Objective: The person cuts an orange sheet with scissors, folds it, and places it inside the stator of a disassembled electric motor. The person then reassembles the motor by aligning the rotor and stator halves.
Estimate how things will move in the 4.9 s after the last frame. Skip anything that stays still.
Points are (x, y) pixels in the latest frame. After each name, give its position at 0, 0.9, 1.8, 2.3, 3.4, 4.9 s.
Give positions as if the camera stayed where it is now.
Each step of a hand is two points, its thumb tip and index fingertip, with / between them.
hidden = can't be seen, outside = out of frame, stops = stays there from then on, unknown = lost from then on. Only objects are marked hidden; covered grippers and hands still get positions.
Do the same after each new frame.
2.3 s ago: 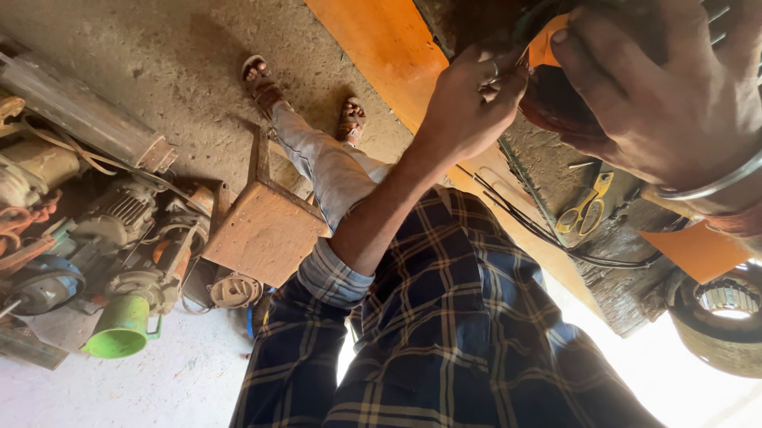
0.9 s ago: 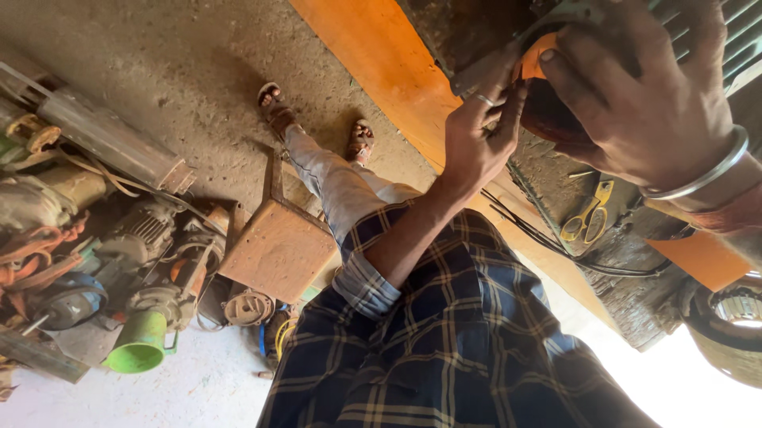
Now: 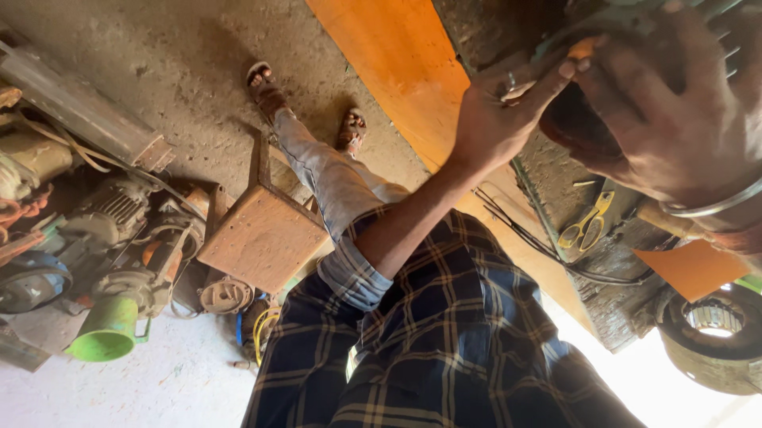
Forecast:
folded orange insulation sheet: (581, 50) (552, 63) (722, 20) (722, 20) (722, 20) (489, 242)
green finned motor stator housing: (679, 36) (679, 36) (679, 36) (679, 36) (679, 36) (514, 180)
left hand: (566, 76)/(573, 66) (556, 95)/(560, 81) (521, 93)/(504, 20) outside unknown
right hand: (574, 144)/(600, 77) (580, 144)/(593, 73) (611, 189)/(747, 89) (575, 170)/(605, 151) outside (616, 293)/(622, 248)

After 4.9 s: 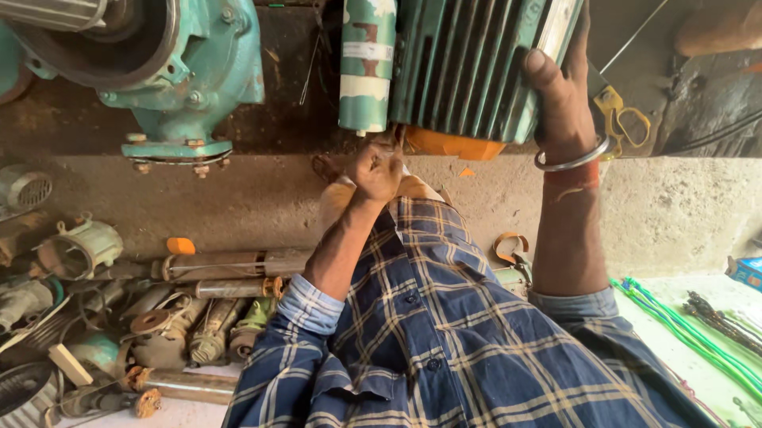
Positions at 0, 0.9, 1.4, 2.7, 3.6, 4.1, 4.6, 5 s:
folded orange insulation sheet: (455, 144) (503, 174) (505, 168) (729, 95) stops
green finned motor stator housing: (476, 62) (525, 105) (523, 99) (686, 36) stops
green pump casing with rotor: (161, 59) (161, 59) (161, 59) (119, 48) (141, 134) (229, 198) (263, 270) (326, 278)
left hand: (396, 150)/(389, 154) (432, 176)/(435, 147) (439, 177)/(434, 155) outside outside (65, 224)/(49, 94) (233, 295)/(261, 252) (313, 288)/(327, 245)
right hand: (536, 73)/outside (600, 101)/(565, 73) (595, 92)/(583, 52) (48, 46)/(94, 25) (63, 157)/(126, 132) (104, 331)/(158, 229) (271, 382)/(285, 340) (361, 372)/(366, 338)

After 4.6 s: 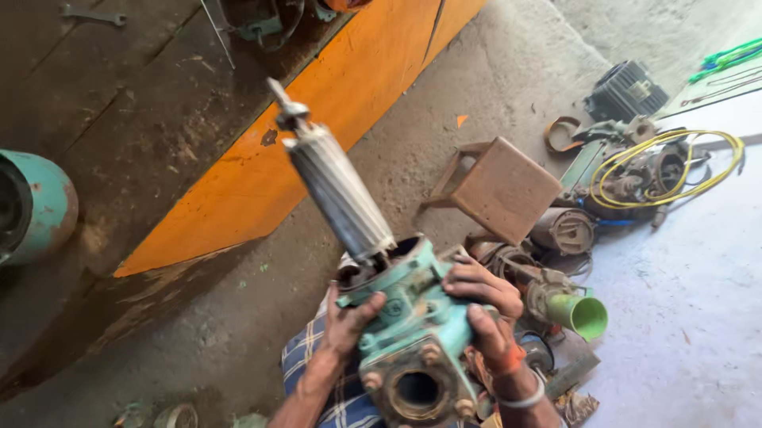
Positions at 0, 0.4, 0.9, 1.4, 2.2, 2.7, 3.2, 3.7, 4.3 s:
green pump casing with rotor: (399, 303) (446, 222) (506, 103) (532, 67) (538, 38) (541, 37) (544, 25) (547, 15) (537, 1)
left hand: (381, 290)/(373, 256) (429, 229)/(410, 209) (506, 107)/(475, 107) (531, 57)/(497, 60) (535, 33)/(493, 46) (541, 23)/(512, 35) (548, 12)/(493, 31) outside/(510, 2) outside/(483, 16)
right hand: (472, 305)/(451, 278) (532, 230)/(509, 217) (613, 84)/(569, 86) (631, 41)/(583, 43) outside/(593, 7) outside/(593, 5) outside outside outside

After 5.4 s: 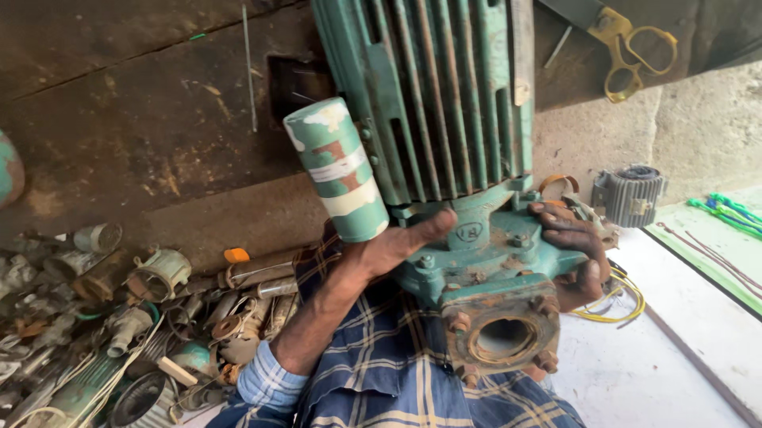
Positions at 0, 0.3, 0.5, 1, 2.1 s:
green finned motor stator housing: (429, 93) (429, 93) (429, 93) (460, 89) (459, 116)
green pump casing with rotor: (474, 244) (484, 248) (487, 245) (497, 233) (487, 243)
left hand: (453, 230)/(442, 200) (460, 233)/(447, 195) (467, 234)/(454, 198) (481, 224)/(455, 174) (425, 282)/(404, 233)
right hand: (599, 266)/(553, 238) (598, 256)/(561, 236) (603, 251)/(567, 233) (617, 247)/(579, 223) (608, 249)/(575, 228)

